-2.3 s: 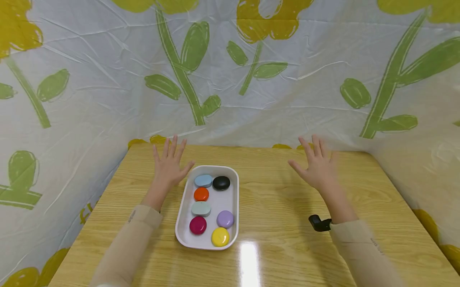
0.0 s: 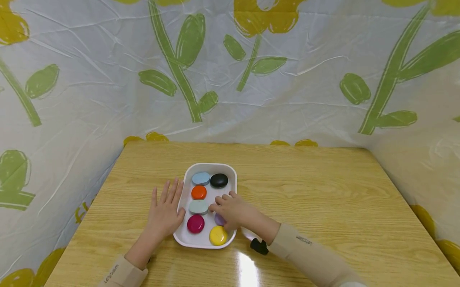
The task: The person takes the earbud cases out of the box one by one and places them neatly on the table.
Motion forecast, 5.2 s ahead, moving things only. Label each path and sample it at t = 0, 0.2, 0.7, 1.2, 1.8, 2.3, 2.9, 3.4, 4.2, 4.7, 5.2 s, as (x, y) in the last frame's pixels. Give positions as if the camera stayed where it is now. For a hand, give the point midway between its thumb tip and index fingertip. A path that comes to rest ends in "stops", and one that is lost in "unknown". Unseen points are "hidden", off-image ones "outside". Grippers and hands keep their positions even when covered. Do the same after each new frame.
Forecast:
lavender round earbud case: (221, 218) (220, 219) (219, 214) (218, 209) (247, 176) (251, 183) stops
right hand: (225, 220) (225, 222) (225, 222) (223, 210) (251, 178) (256, 184) (255, 186) (254, 181) (216, 205) (215, 236) (217, 239)

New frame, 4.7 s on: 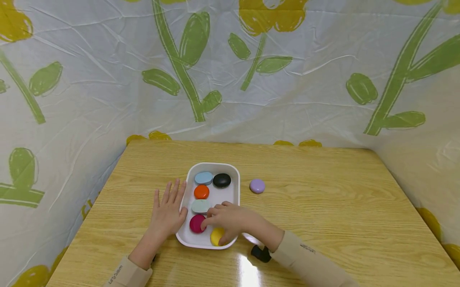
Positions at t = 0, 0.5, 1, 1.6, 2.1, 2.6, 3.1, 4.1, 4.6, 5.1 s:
yellow round earbud case: (218, 236) (217, 237) (216, 235) (219, 213) (252, 183) (273, 182) (275, 185) stops
right hand: (218, 237) (220, 240) (220, 239) (223, 215) (254, 184) (276, 182) (278, 186) (265, 174) (231, 178) (222, 181)

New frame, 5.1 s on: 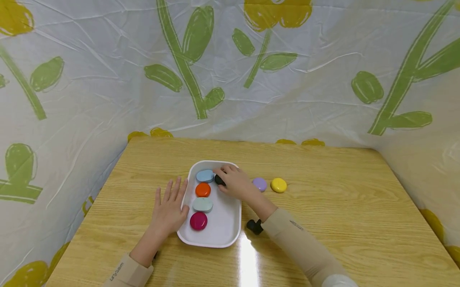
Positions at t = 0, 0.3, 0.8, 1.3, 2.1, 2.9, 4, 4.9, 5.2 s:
black oval earbud case: (220, 179) (219, 179) (219, 183) (217, 184) (275, 171) (299, 186) hidden (302, 189) (302, 189)
right hand: (224, 179) (225, 182) (225, 185) (222, 186) (277, 171) (303, 187) (285, 177) (212, 218) (203, 228)

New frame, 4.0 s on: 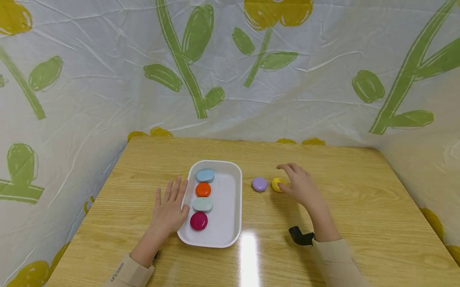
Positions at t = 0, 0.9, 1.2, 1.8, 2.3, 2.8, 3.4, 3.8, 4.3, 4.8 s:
magenta round earbud case: (199, 221) (199, 221) (199, 221) (197, 222) (203, 225) (224, 198) (258, 201) stops
right hand: (285, 177) (213, 218) (203, 228) (204, 230) (207, 230) (228, 204) (260, 204) (262, 206) (261, 204) (240, 190)

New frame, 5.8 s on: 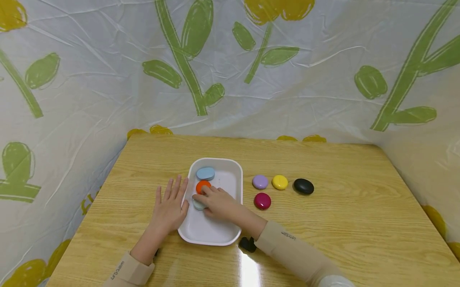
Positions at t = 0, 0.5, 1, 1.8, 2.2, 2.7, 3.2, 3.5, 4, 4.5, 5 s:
pale mint oval earbud case: (201, 203) (203, 203) (233, 185) (281, 202) stops
orange round earbud case: (203, 187) (203, 187) (203, 187) (203, 187) (203, 187) (203, 187) (203, 187) (203, 187) (202, 187) (203, 187) (215, 183)
right hand: (206, 204) (208, 203) (237, 187) (286, 204) (287, 205) (275, 192) (227, 186) (213, 190) (207, 193) (208, 195) (219, 189)

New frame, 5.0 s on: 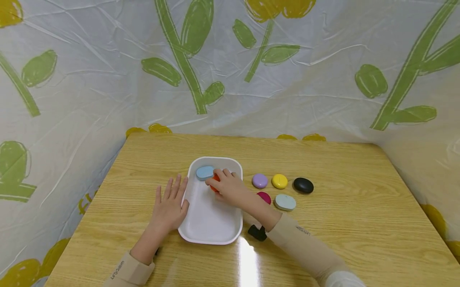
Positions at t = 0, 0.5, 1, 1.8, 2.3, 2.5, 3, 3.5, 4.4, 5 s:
orange round earbud case: (215, 183) (263, 174) (301, 188) (307, 205) stops
right hand: (219, 188) (262, 178) (301, 189) (309, 205) (309, 204) (308, 198) (279, 176) (235, 160) (204, 175) (204, 177)

